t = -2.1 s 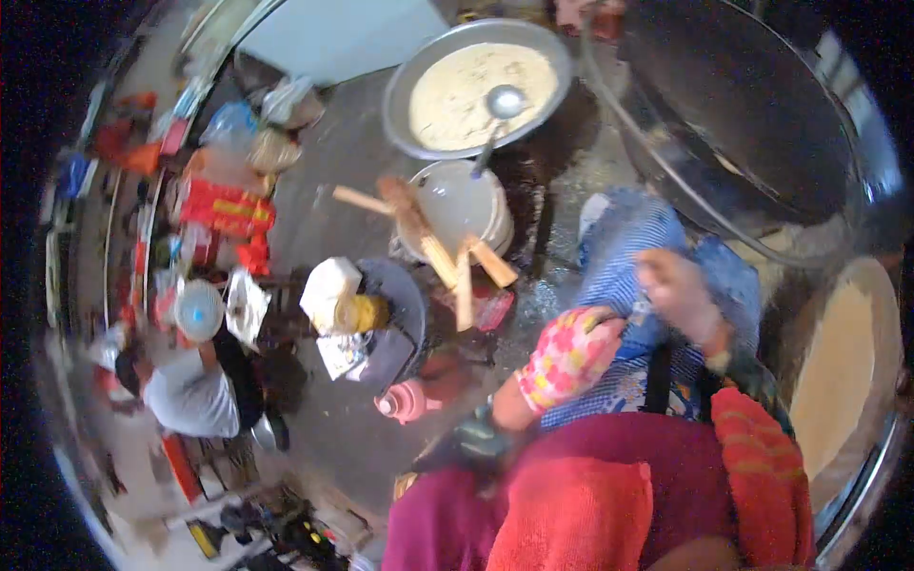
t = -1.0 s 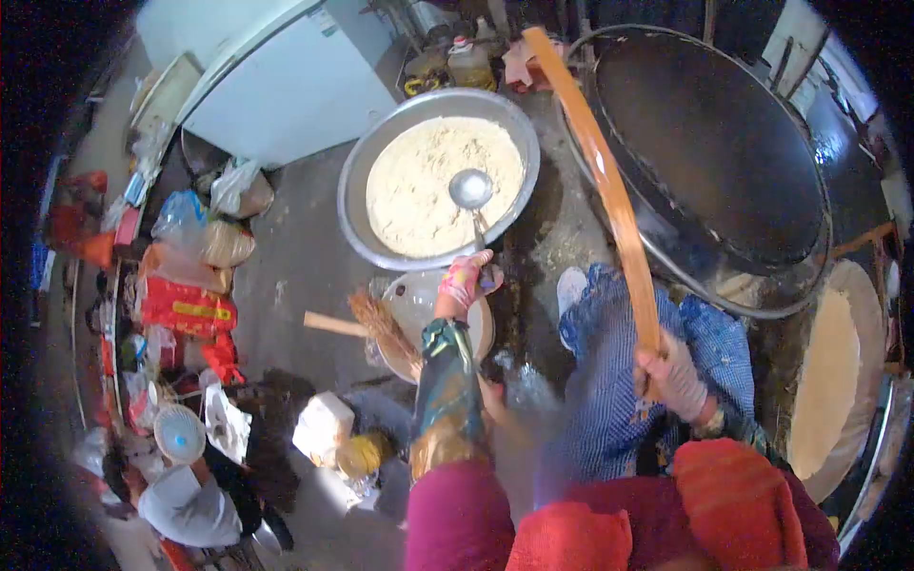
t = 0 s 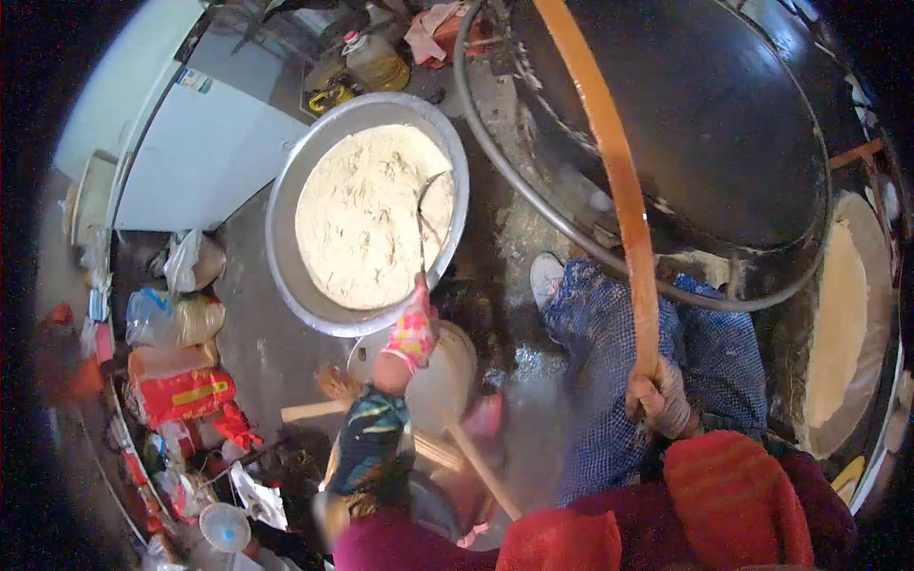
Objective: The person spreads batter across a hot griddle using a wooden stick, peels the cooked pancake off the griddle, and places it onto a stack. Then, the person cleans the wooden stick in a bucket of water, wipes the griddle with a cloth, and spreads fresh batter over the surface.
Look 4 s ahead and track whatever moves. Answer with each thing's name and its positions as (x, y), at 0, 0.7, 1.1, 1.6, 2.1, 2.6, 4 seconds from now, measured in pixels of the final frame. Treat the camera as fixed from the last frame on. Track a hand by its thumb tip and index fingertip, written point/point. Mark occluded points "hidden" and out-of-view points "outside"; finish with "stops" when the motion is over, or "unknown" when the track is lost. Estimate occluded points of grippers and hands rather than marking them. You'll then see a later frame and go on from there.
long wooden spreading stick: (623, 178) (553, 226) (666, 186) (783, 153) (818, 167) (809, 193) (787, 206)
metal ladle with blue handle: (424, 226) (436, 291) (411, 355) (693, 185) (757, 183) (467, 204) (447, 340)
left hand: (438, 300)/(421, 274) (459, 365)/(459, 342) (426, 431)/(435, 422) (683, 397)/(670, 328) (689, 278)/(728, 239) (517, 344)/(475, 309) (735, 332)/(733, 301)
right hand: (634, 383)/(636, 381) (608, 367)/(599, 359) (830, 329)/(829, 330) (762, 273)/(760, 276) (793, 255)/(792, 258) (808, 309)/(805, 304) (808, 287)/(812, 286)

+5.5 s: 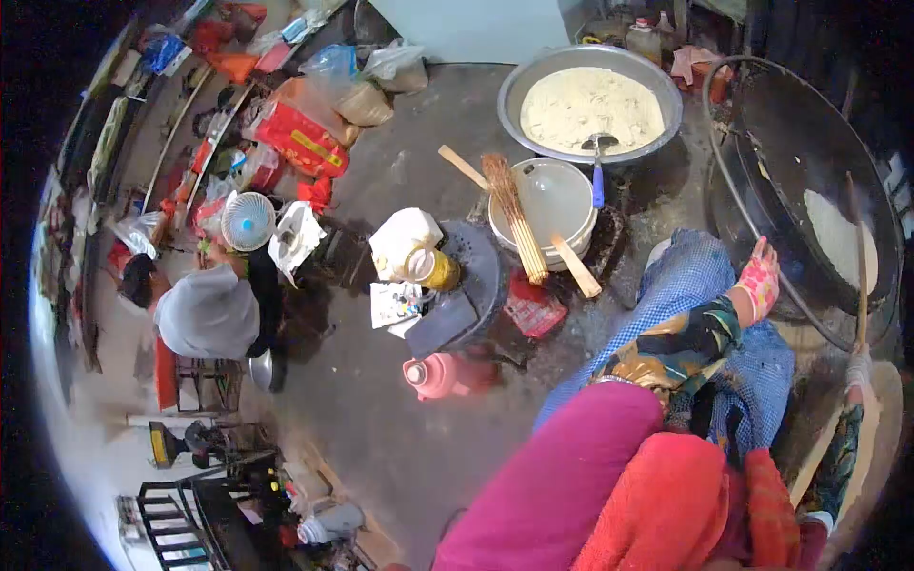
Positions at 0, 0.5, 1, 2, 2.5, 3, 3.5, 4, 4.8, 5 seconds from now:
long wooden spreading stick: (861, 271) (866, 277) (867, 311) (867, 311) (867, 305) (853, 297) (878, 334) (876, 357) (875, 347) (886, 345)
round black griddle with metal ring: (814, 200) (846, 200) (850, 237) (839, 235) (830, 235) (857, 232) (862, 260) (857, 268) (875, 270) (900, 307)
left hand: (769, 283)/(771, 265) (762, 277)/(767, 245) (776, 279)/(776, 284) (783, 325)/(789, 306) (783, 327)/(790, 302) (778, 306)/(780, 292) (767, 297)/(774, 269) (793, 363)/(808, 339) (790, 331)/(788, 312) (824, 364)/(821, 334)
right hand: (856, 341)/(857, 347) (857, 357)/(859, 363) (842, 378)/(843, 379) (856, 392)/(856, 400) (856, 406)/(858, 408) (847, 401)/(850, 395) (857, 407)/(858, 414) (853, 418)/(854, 423) (861, 428)/(859, 429) (857, 439)/(854, 449)

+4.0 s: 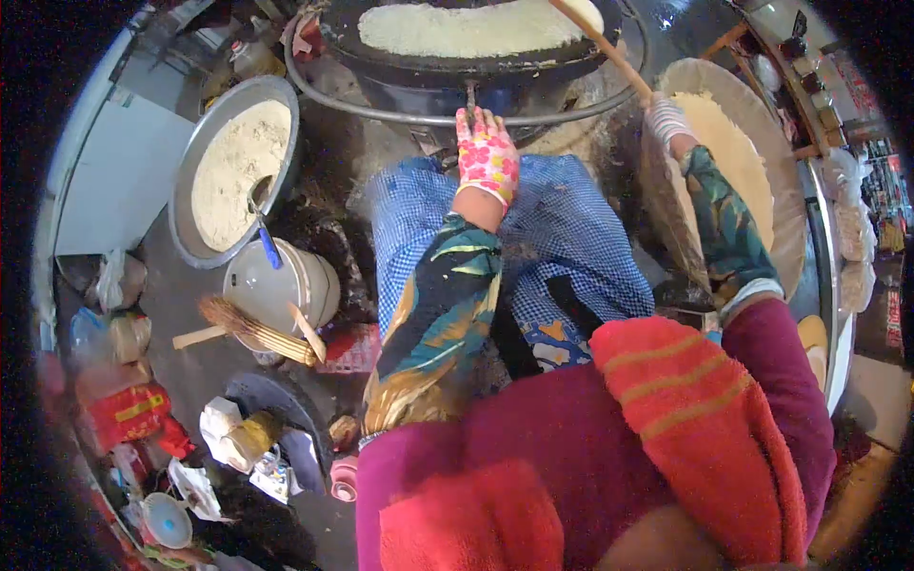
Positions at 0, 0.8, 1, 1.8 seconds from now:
long wooden spreading stick: (600, 43) (600, 39) (598, 24) outside
round black griddle with metal ring: (468, 14) outside outside hidden
left hand: (502, 146)/(494, 114) (459, 133)/(440, 125) (490, 117)/(462, 103) unknown
right hand: (639, 103)/(648, 104) (665, 99)/(666, 102) (667, 110)/(676, 119) (675, 119)/(678, 125)

